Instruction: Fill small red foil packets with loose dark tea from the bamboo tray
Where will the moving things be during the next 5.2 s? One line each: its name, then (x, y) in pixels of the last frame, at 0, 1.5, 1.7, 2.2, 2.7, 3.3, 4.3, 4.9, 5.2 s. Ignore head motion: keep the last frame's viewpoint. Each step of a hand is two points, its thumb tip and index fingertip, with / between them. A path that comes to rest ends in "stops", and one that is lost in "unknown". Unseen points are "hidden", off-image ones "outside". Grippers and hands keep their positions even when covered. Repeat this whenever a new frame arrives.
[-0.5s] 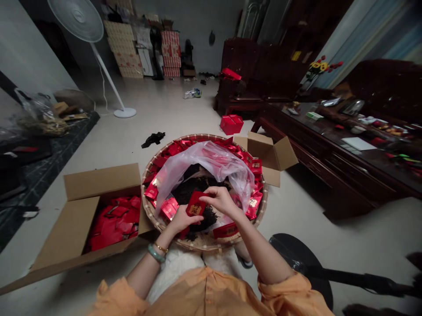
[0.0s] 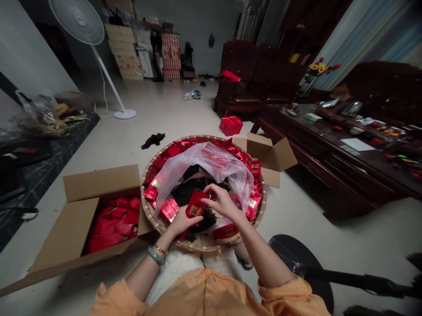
red foil tea packet: (197, 204) (195, 210) (194, 209) (193, 206) (194, 206) (195, 209) (196, 216) (199, 219) (200, 221)
left hand: (203, 218)/(198, 213) (190, 211)/(191, 213) (190, 206)/(191, 211) (194, 210)/(197, 205) (193, 210)/(195, 204) (196, 215)/(195, 210) (198, 203)/(197, 203) (210, 218)/(207, 214) (212, 226)/(207, 220)
right hand: (202, 199)/(203, 194) (203, 198)/(196, 186) (203, 195)/(199, 190) (204, 194)/(201, 189) (203, 200)/(197, 199) (204, 196)/(198, 196) (201, 201)/(200, 194) (196, 198)/(201, 200) (193, 197)/(203, 203)

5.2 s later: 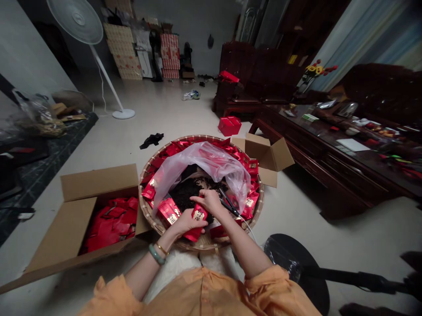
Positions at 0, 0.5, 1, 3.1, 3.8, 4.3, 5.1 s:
red foil tea packet: (197, 219) (196, 211) (195, 205) (195, 202) (205, 198) (196, 195) (221, 194)
left hand: (209, 224)/(204, 219) (205, 223)/(201, 219) (199, 216)/(195, 214) (183, 188)/(189, 194) (186, 192)/(191, 195) unknown
right hand: (191, 196)/(200, 202) (195, 191)/(199, 192) (202, 201)/(200, 194) (195, 206)/(208, 186) (214, 195)/(209, 190) (186, 206)/(193, 189) (237, 188)/(226, 185)

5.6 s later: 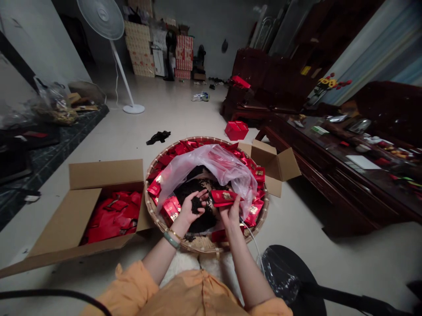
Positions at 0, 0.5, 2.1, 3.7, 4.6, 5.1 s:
red foil tea packet: (224, 198) (210, 195) (197, 198) (207, 203) stops
left hand: (200, 193)/(206, 191) (203, 195)/(203, 196) (185, 176)/(198, 178) (203, 202)/(204, 204) (204, 202)/(206, 205) (206, 205)/(205, 207)
right hand: (239, 194)/(230, 190) (223, 193)/(231, 185) (196, 201)/(196, 199) unknown

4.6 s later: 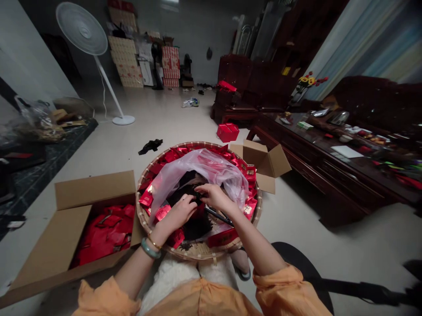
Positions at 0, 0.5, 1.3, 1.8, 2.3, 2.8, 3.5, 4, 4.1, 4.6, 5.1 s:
red foil tea packet: (199, 211) (199, 210) (198, 211) (199, 214) (197, 211) (200, 217) (194, 217) (195, 230) (196, 230) (195, 226) (194, 233)
black handheld heat sealer: (217, 214) (217, 214) (217, 214) (217, 214) (217, 214) (217, 214) (217, 214) (214, 214) (214, 214) (213, 214) (207, 212)
left hand: (195, 208)/(198, 210) (197, 211)/(197, 212) (194, 212)/(199, 203) (194, 216)/(195, 213) (193, 212)/(193, 209) (194, 202)/(192, 199) (196, 205)/(196, 205) (200, 210)/(199, 211) (203, 216)/(203, 212) (203, 221)/(202, 213) (205, 227)/(205, 219)
right hand: (202, 199)/(193, 191) (199, 206)/(198, 204) (201, 215)/(199, 210) (204, 215)/(205, 212) (200, 213)/(202, 211) (202, 203)/(203, 201) (201, 206)/(201, 207) (198, 208)/(198, 210) (199, 207)/(198, 210) (215, 216)/(216, 203) (209, 218)/(205, 206)

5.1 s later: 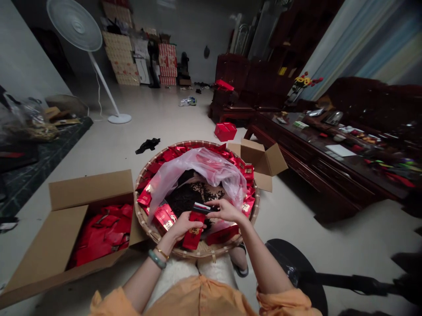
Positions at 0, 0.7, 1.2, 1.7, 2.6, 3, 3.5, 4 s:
black handheld heat sealer: (208, 209) (207, 208) (205, 210) (205, 212) (203, 211) (205, 210) (216, 211) (221, 214)
left hand: (205, 225)/(204, 217) (205, 229)/(204, 221) (205, 225)/(204, 219) (197, 207)/(200, 208) (196, 208)/(199, 208) (203, 221)/(203, 211) (193, 207)/(195, 213) (193, 209)/(194, 219)
right hand: (208, 216)/(204, 204) (207, 212)/(204, 205) (205, 215)/(202, 208) (203, 216)/(201, 211) (199, 213)/(201, 211) (201, 211)/(202, 209) (212, 207)/(219, 205) (198, 210)/(198, 211)

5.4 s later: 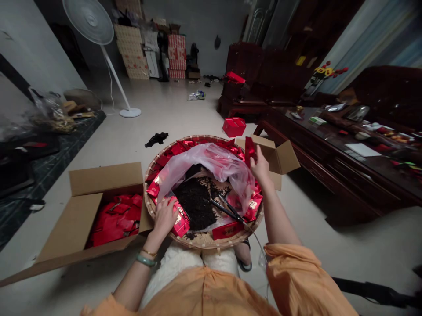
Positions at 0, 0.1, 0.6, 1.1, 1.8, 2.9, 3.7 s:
red foil tea packet: (251, 151) (249, 160) hidden hidden hidden hidden hidden
red foil tea packet: (179, 219) (179, 219) (178, 217) (180, 212) (193, 217) (192, 215) (198, 208)
left hand: (177, 208)/(179, 201) (175, 211)/(175, 201) (173, 216)/(170, 200) (172, 210)/(176, 197) (191, 210)/(193, 207) (195, 214)/(199, 214) (192, 209)/(195, 206)
right hand: (253, 159)/(259, 147) (247, 159)/(248, 149) (197, 218)/(191, 215) (184, 225)/(181, 221) (200, 209)/(194, 197) (206, 210)/(205, 215) (208, 212)/(207, 210)

